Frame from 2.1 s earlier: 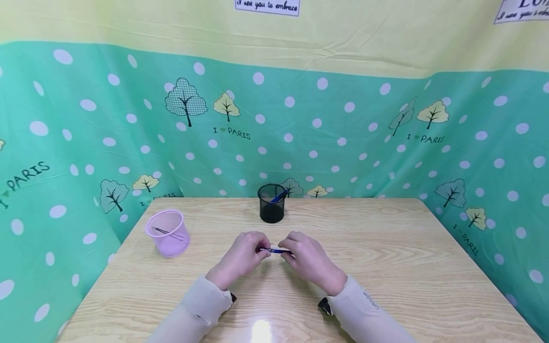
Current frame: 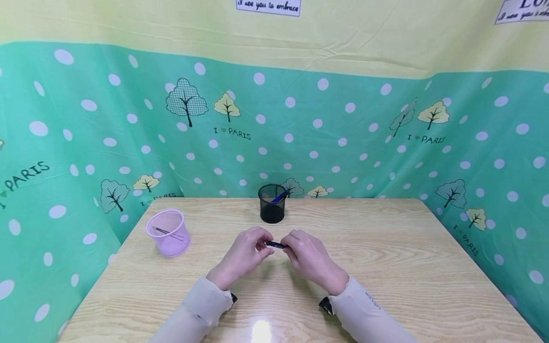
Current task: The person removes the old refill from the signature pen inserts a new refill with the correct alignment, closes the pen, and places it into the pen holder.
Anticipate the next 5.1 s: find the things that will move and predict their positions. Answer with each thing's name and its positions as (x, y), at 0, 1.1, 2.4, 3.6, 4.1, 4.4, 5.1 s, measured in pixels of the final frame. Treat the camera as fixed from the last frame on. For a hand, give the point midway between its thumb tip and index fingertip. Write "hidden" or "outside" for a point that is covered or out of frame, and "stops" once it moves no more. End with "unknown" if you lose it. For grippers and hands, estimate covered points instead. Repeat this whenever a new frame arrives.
blue pen with black grip: (284, 247) (291, 237) (297, 218) (304, 217) (304, 217) (304, 217) (308, 210)
left hand: (270, 248) (258, 231) (259, 208) (265, 202) stops
right hand: (280, 250) (286, 241) (292, 220) (302, 213) (301, 212) (303, 211) (310, 203)

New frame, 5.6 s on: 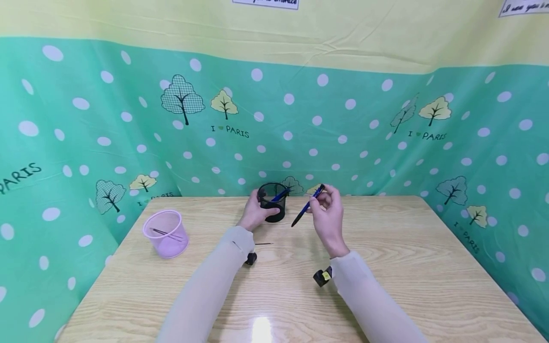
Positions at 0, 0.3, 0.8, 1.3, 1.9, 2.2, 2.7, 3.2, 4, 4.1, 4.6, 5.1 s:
blue pen with black grip: (308, 205) (306, 202) (304, 193) (297, 190) (289, 192) (284, 194) (280, 197) (278, 198) stops
right hand: (313, 193) (312, 192) (313, 185) (308, 184) (299, 187) (294, 188) (288, 189) (286, 191) (283, 194) stops

